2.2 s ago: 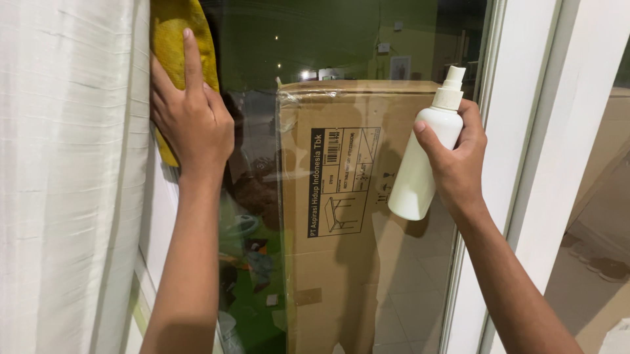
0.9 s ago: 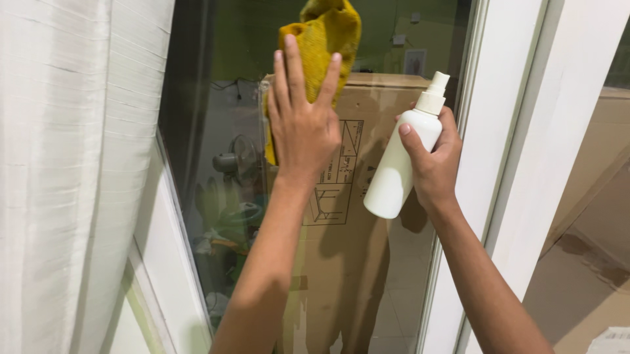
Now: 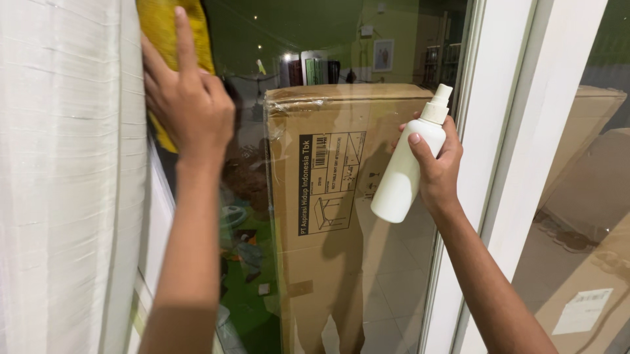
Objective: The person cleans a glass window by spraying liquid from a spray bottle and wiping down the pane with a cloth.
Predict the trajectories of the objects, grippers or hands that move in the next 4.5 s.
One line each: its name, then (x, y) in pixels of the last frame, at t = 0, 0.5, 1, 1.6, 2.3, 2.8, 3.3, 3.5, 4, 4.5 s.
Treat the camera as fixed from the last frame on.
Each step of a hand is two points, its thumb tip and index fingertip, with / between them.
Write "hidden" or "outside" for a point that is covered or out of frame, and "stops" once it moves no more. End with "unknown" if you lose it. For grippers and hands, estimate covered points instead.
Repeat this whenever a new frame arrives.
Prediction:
yellow cloth: (175, 51) (327, 63) (195, 57) (229, 36) (199, 2) (287, 9) (226, 24) (276, 29) (421, 41) (380, 47)
white spray bottle: (411, 161) (413, 162) (412, 164) (405, 157) (398, 159) (399, 162) (434, 147) (482, 127) (492, 124) (498, 129)
left hand: (195, 73)/(182, 17) (324, 105)/(343, 58) (227, 101)/(215, 46) (239, 75)/(252, 27) (221, 21)/outside (292, 42)/outside (252, 52)/outside (305, 58)/outside (423, 92)/(444, 36) (385, 92)/(409, 37)
right hand: (411, 134)/(418, 117) (411, 135)/(419, 118) (414, 136)/(421, 120) (399, 126)/(411, 121) (393, 127)/(406, 123) (394, 130)/(407, 125) (424, 118)/(438, 101) (477, 99)/(494, 79) (493, 96)/(502, 81) (504, 105)/(510, 87)

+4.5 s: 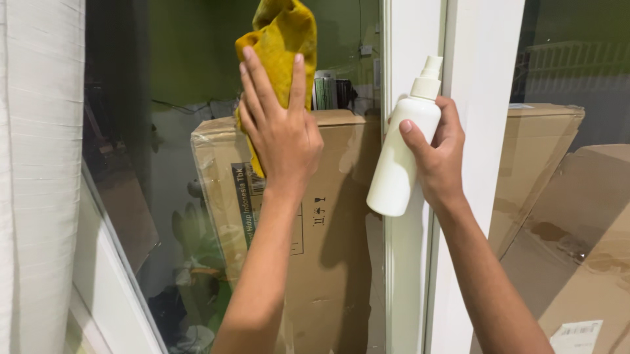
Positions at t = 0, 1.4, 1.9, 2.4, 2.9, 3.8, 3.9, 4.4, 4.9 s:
yellow cloth: (280, 69) (163, 36) (132, 41) (301, 28) (225, 22) (350, 27) (351, 33) (352, 66) (189, 56)
white spray bottle: (406, 146) (407, 143) (397, 116) (399, 118) (402, 120) (407, 126) stops
left hand: (298, 112)/(302, 58) (186, 48)/outside (164, 61)/(143, 9) (327, 49)/outside (253, 26)/outside (356, 40)/(369, 1) (360, 52)/(371, 6) (361, 101)/(368, 59) (195, 52)/(193, 10)
right hand: (402, 121)/(416, 103) (406, 115)/(417, 102) (385, 90)/(406, 72) (393, 90)/(410, 78) (402, 92)/(416, 78) (410, 98)/(415, 85) (411, 98)/(416, 86) (411, 99)/(416, 87) (411, 96)/(419, 82)

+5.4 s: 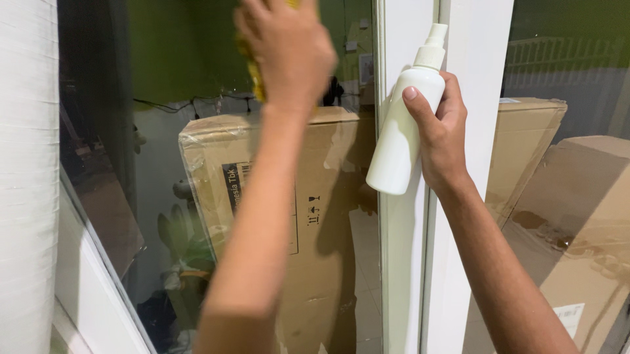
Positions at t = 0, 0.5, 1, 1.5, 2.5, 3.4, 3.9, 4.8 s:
yellow cloth: (264, 29) (289, 39) (131, 52) (262, 45) (184, 93) (316, 71) (294, 44) (258, 130)
white spray bottle: (407, 119) (408, 116) (408, 118) (405, 127) (407, 135) (403, 139) (400, 137) (402, 187)
left hand: (299, 23)/outside (304, 59)/(313, 7) (148, 75)/(144, 21) (284, 71)/(282, 16) (217, 124)/(211, 88) (317, 111)/(335, 64) (338, 58)/(353, 22) (268, 172)/(279, 133)
right hand: (408, 88)/(416, 74) (410, 87)/(417, 75) (396, 92)/(416, 76) (398, 103)/(416, 86) (398, 115)/(420, 94) (397, 120)/(415, 98) (401, 115)/(413, 97) (400, 166)/(415, 147)

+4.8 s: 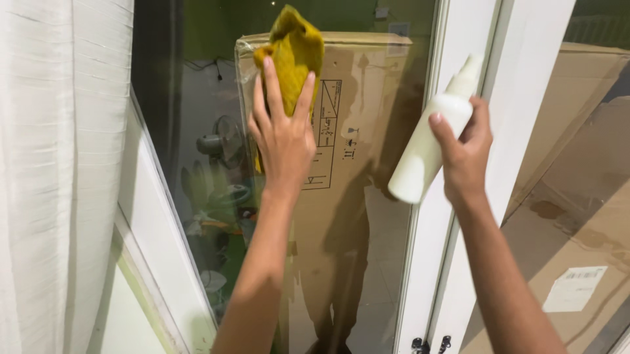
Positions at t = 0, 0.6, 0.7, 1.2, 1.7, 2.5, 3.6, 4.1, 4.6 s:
yellow cloth: (291, 71) (296, 215) (312, 258) (405, 285) (455, 316) (445, 344) (486, 337) outside outside
white spray bottle: (432, 138) (456, 276) (470, 292) (508, 330) (540, 338) outside outside outside outside
left hand: (297, 116)/(312, 74) (309, 230)/(291, 192) (323, 265)/(298, 227) (405, 300)/(392, 255) (462, 328)/(431, 292) outside/(428, 324) outside/(467, 315) outside/(486, 353) outside
right hand: (434, 115)/(450, 98) (447, 256)/(475, 244) (454, 272)/(487, 261) (490, 316)/(523, 299) (522, 332)/(544, 312) (502, 348)/(513, 313) outside outside outside

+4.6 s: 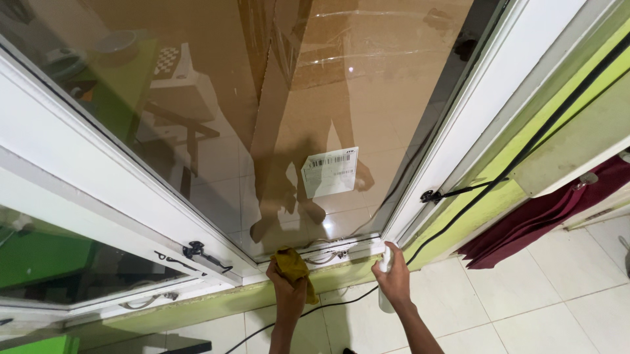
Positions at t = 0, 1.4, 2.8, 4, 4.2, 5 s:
yellow cloth: (292, 268) (340, 267) (352, 260) (390, 264) (382, 253) (374, 241)
white spray bottle: (385, 275) (357, 247) (331, 244) (278, 274) (279, 274) (280, 261)
left hand: (304, 276)/(279, 258) (339, 277)/(321, 251) (350, 268)/(343, 248) (292, 276)/(269, 259) (292, 275)/(272, 259) (293, 262)/(275, 252)
right hand: (377, 262)/(388, 243) (349, 250)/(349, 233) (341, 281)/(365, 243) (383, 266)/(402, 250) (379, 259)/(395, 243) (363, 244)/(374, 236)

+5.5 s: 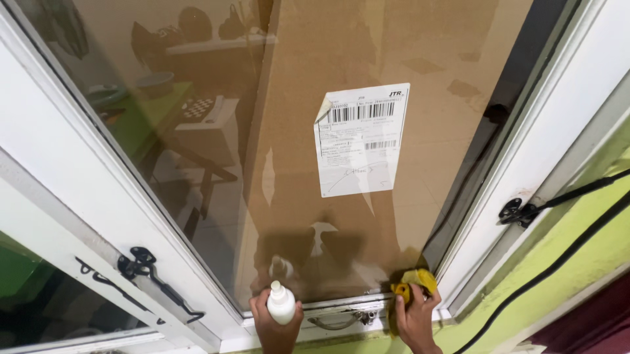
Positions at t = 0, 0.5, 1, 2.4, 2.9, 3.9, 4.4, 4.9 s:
yellow cloth: (413, 286) (419, 282) (354, 288) (380, 303) (418, 269) (356, 283) (412, 285) (358, 285)
white spray bottle: (281, 304) (279, 302) (281, 298) (274, 314) (287, 314) (292, 313) (294, 314) (285, 316)
left hand: (298, 304)/(271, 288) (298, 303)/(269, 289) (303, 306)/(276, 288) (291, 318)/(270, 300) (304, 320)/(283, 297) (314, 329)/(281, 294) (313, 315)/(287, 297) (301, 319)/(280, 299)
right hand: (398, 296)/(411, 280) (402, 289)/(421, 278) (344, 302)/(361, 283) (390, 286)/(412, 294) (407, 269)/(431, 268) (347, 295)/(366, 278) (401, 280)/(424, 280) (346, 299)/(369, 285)

